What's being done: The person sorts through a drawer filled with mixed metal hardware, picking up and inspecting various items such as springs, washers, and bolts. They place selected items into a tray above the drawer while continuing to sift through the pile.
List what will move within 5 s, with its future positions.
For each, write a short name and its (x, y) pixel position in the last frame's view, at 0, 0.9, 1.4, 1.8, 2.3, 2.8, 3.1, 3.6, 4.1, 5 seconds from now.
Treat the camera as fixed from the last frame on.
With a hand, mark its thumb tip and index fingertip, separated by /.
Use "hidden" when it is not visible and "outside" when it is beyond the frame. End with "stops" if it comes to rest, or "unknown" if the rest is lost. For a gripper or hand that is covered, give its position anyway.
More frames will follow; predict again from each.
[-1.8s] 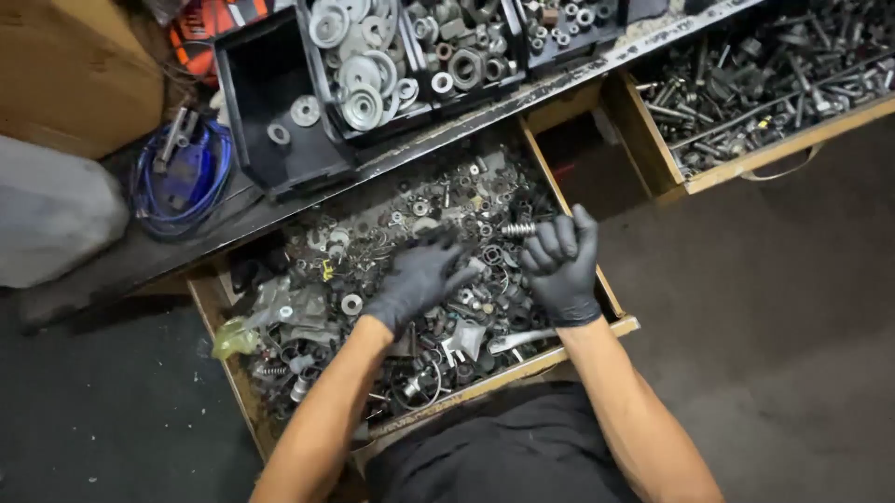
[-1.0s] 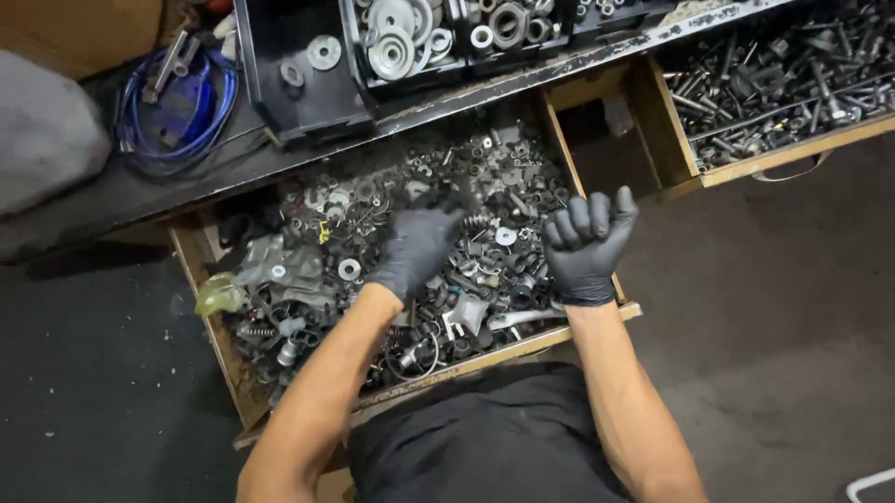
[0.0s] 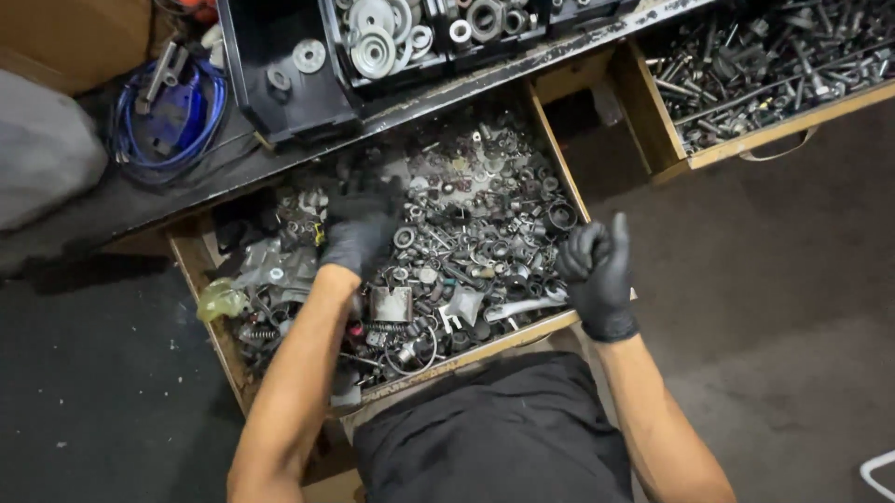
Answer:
small steel bolt: hidden hidden hidden hidden (525, 181) (681, 117) hidden hidden hidden hidden
left hand: (343, 181)/(365, 165) (488, 215)/(482, 208) (498, 211)/(497, 193) (502, 191)/(510, 184) (528, 189)/(526, 167) (688, 125)/(681, 108) (697, 119)/(735, 81) (511, 166)/(524, 155) (455, 236)/(467, 223) (463, 206)/(454, 167)
right hand: (624, 220)/(585, 256) (587, 209)/(549, 238) (560, 216)/(539, 241) (559, 218)/(538, 242) (575, 218)/(550, 241) (651, 235)/(596, 244) (654, 238)/(594, 242) (654, 157)/(586, 134) unknown

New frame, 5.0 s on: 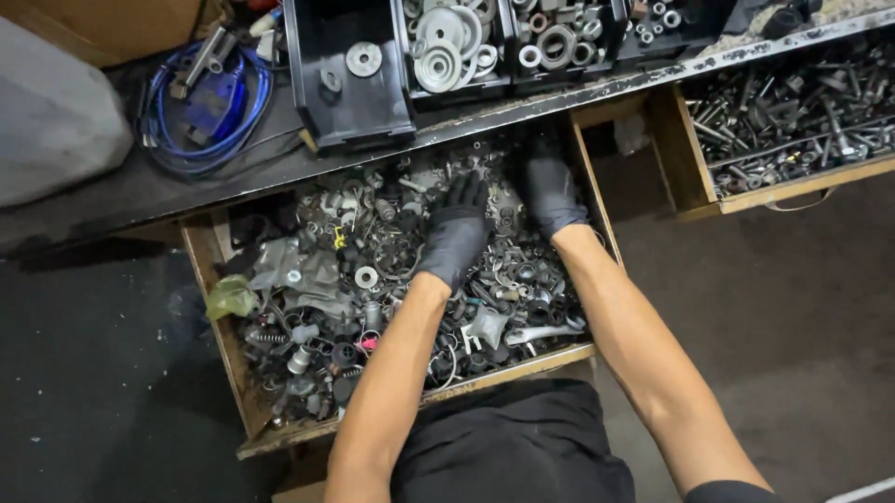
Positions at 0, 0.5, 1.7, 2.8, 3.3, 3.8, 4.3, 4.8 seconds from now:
handful of washers and nuts: hidden hidden hidden (554, 227) (559, 231) (576, 234) (592, 237) (565, 231)
left hand: (496, 225)/(489, 185) (494, 218)/(487, 193) (523, 166)/(520, 166) (541, 243)/(540, 227) (537, 258)/(530, 214) (476, 233)/(466, 215) (508, 186)/(506, 182) (548, 207)/(545, 196)
right hand: (540, 173)/(539, 170) (544, 147)/(548, 143) (596, 167)/(564, 176) (569, 206)/(552, 202) (613, 202)/(553, 188) (624, 209)/(598, 239) (619, 214)/(603, 202) (598, 197)/(559, 191)

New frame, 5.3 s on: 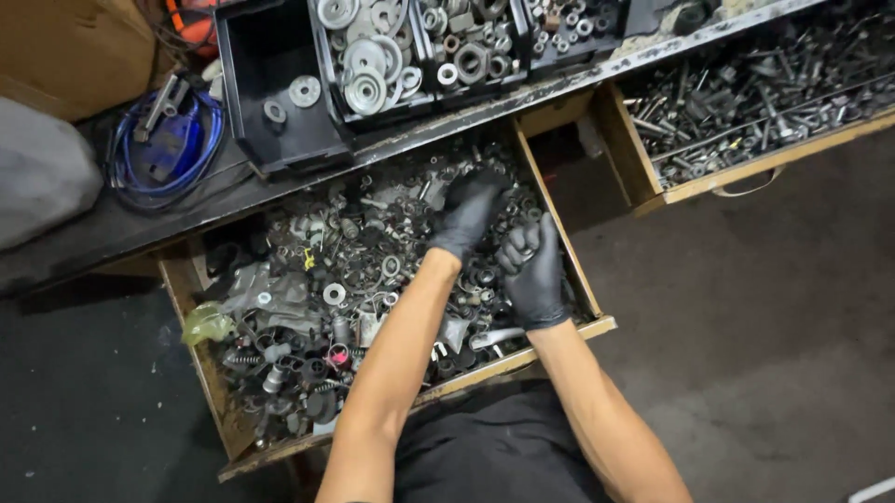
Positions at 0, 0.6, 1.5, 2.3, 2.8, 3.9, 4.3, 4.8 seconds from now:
handful of washers and nuts: (510, 237) (504, 237) hidden (538, 262) (537, 256) (519, 250) (522, 261) (547, 265)
left hand: (510, 193)/(508, 192) (475, 209)/(470, 183) (491, 217)/(491, 205) (497, 203)/(490, 198) (510, 220)/(500, 195) (487, 246)/(480, 239) (527, 291)/(521, 275) (450, 219)/(454, 215)
right hand: (548, 210)/(536, 246) (547, 207)/(496, 200) (582, 231)/(543, 257) (558, 218)/(526, 227) (549, 218)/(528, 228) (552, 218)/(506, 217) (529, 229)/(508, 238) (566, 221)/(554, 259)

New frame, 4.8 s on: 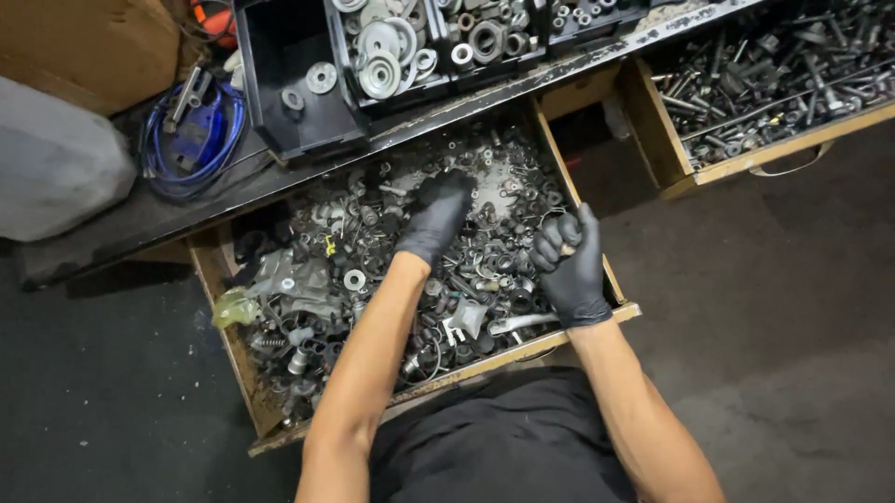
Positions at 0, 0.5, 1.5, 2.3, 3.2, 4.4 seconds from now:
handful of washers and nuts: (566, 249) (561, 248) (560, 247) (559, 249) (529, 237) (539, 233)
left hand: (468, 204)/(472, 200) (453, 178)/(450, 181) (510, 194)/(508, 186) (530, 179)/(528, 165) (523, 232)/(521, 220) (493, 198)/(491, 200)
right hand: (587, 203)/(574, 242) (582, 200)/(568, 242) (577, 198)/(566, 244) (581, 200)/(565, 245) (552, 196)/(512, 204) (558, 197)/(524, 208)

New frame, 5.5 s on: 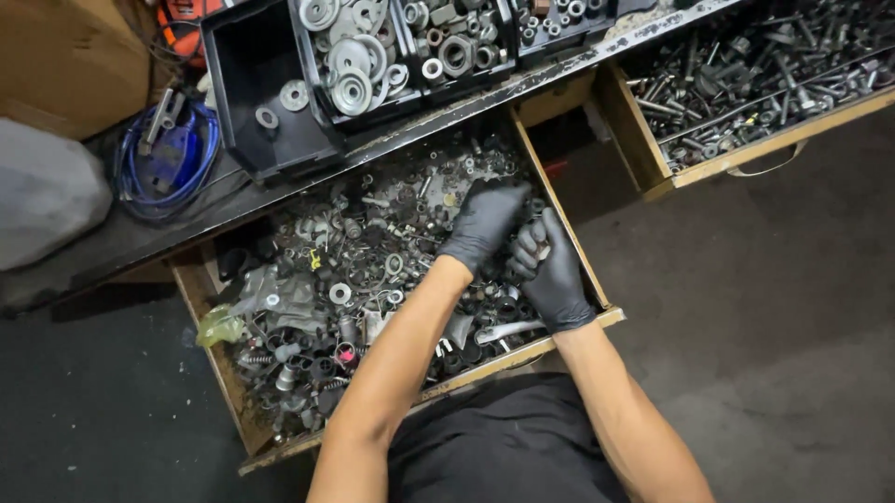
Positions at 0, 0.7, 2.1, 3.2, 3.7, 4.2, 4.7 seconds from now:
left hand: (520, 211)/(524, 200) (563, 10)/outside (642, 112)/(710, 78) (505, 181)/(508, 161) (504, 195)/(492, 186) (507, 187)/(504, 171) (498, 233)/(495, 210)
right hand: (549, 210)/(538, 237) (559, 215)/(556, 249) (563, 213)/(559, 249) (563, 212)/(550, 245) (537, 217)/(516, 228) (545, 212)/(541, 249) (535, 217)/(534, 255)

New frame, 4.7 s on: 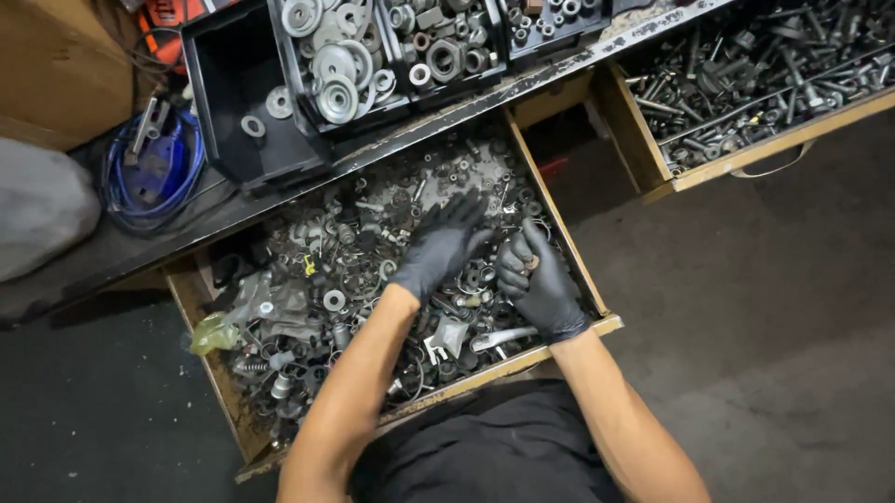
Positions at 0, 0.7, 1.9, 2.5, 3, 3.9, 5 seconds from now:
handful of washers and nuts: (530, 263) (526, 260) (525, 255) (529, 253) (518, 246) (534, 254) (495, 263)
left hand: (495, 237)/(493, 212) (518, 156)/(512, 169) (486, 191)/(484, 190) (483, 185)/(491, 182) (491, 183)/(491, 182) (524, 250)/(519, 253) (489, 250)/(477, 247)
right hand: (532, 221)/(531, 261) (528, 221)/(520, 250) (525, 224)/(515, 236) (533, 221)/(518, 230) (540, 226)/(508, 210) (538, 227)/(498, 208) (509, 232)/(476, 221)

